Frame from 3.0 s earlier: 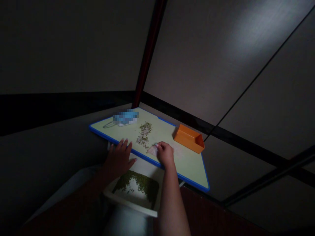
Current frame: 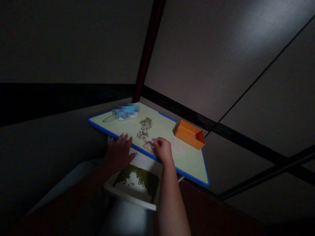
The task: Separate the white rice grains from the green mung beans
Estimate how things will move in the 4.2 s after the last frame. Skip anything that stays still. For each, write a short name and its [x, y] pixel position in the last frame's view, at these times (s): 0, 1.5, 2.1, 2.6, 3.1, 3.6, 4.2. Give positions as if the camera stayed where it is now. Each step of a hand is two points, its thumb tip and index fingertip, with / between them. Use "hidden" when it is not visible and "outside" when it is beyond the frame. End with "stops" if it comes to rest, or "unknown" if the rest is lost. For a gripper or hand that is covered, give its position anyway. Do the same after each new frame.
clear pink triangular plastic scraper: [149, 146] [156, 145] [155, 144] [165, 143] [161, 141] [147, 141] [149, 138]
right hand: [153, 142]/[153, 144] [161, 140]/[160, 143] [159, 140]/[158, 142] [170, 140]/[170, 143] [166, 138]/[165, 139] [150, 137]/[150, 138] [152, 136]/[152, 138]

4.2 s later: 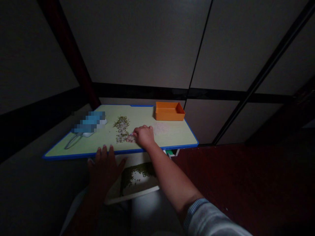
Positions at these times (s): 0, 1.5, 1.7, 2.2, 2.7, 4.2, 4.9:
clear pink triangular plastic scraper: [131, 137] [144, 133] [142, 133] [145, 131] stops
right hand: [133, 133]/[134, 135] [146, 128]/[147, 129] [145, 128]/[146, 129] [150, 126]/[151, 125] [150, 127]/[150, 129] [146, 130]/[144, 131] [148, 132]/[147, 130]

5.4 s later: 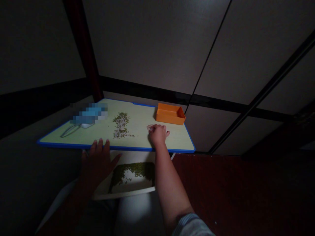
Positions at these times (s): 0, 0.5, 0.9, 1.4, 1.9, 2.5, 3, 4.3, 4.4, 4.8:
clear pink triangular plastic scraper: [150, 128] [153, 127] [141, 128] [143, 131] [142, 133] [141, 135] [138, 136] stops
right hand: [153, 130]/[150, 129] [155, 129]/[152, 128] [147, 131]/[143, 125] [149, 132]/[144, 126] [148, 130]/[144, 129] [146, 131]/[142, 130] [145, 132]/[140, 131] stops

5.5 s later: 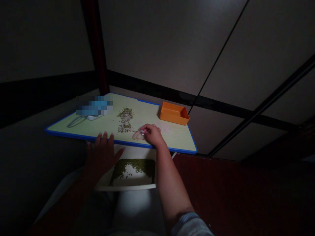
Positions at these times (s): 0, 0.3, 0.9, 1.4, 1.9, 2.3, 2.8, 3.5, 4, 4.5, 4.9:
clear pink triangular plastic scraper: [138, 136] [137, 137] [136, 138] [136, 138] [136, 138] [136, 138] [136, 138] [136, 138] [136, 138] [144, 131] [140, 133]
right hand: [144, 132]/[140, 131] [143, 133]/[139, 132] [142, 135]/[138, 134] [143, 135]/[137, 134] [143, 135]/[138, 134] [142, 135]/[137, 134] [142, 135]/[137, 134] [140, 135]/[138, 134] [140, 135]/[137, 134] [150, 129]/[148, 127] [146, 130]/[142, 129]

